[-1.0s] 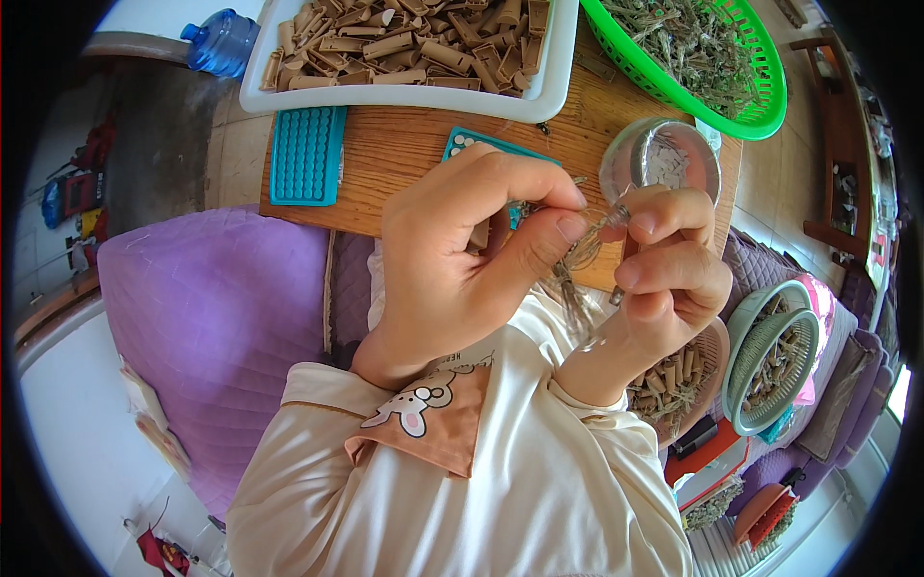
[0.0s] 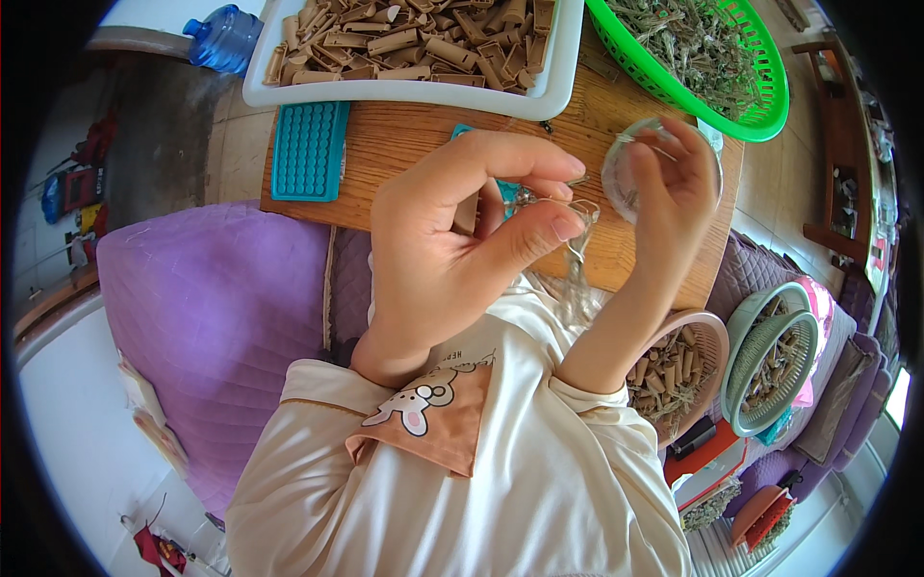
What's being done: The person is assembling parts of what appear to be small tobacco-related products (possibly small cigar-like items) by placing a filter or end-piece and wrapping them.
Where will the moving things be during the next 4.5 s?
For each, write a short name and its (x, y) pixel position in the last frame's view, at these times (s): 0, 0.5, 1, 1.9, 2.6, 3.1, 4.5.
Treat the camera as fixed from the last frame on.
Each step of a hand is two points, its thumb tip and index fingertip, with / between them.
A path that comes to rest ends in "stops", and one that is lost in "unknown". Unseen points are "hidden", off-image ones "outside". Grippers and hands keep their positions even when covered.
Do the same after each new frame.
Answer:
tangled bundle of pale strings: (576, 260) (548, 234) (567, 215) (546, 176) (480, 122) (578, 227) (602, 143)
string tuft with small white end-pieces: hidden hidden hidden hidden (596, 184) (603, 176) (698, 205)
brown cardboard tube: (466, 213) (481, 176) (489, 165) (469, 175) (454, 161) (486, 150) (542, 166)
left hand: (582, 214)/(555, 175) (565, 162)/(563, 150) (567, 156)/(552, 121) (496, 114)/(482, 96) (413, 80)/(431, 82) (555, 156)/(531, 138) (613, 181)/(600, 166)
right hand: (634, 147)/(658, 125) (604, 153)/(593, 118) (566, 207)/(583, 152) (563, 186)/(575, 137) (680, 173)/(625, 138) (699, 173)/(648, 128) (742, 191)/(744, 171)

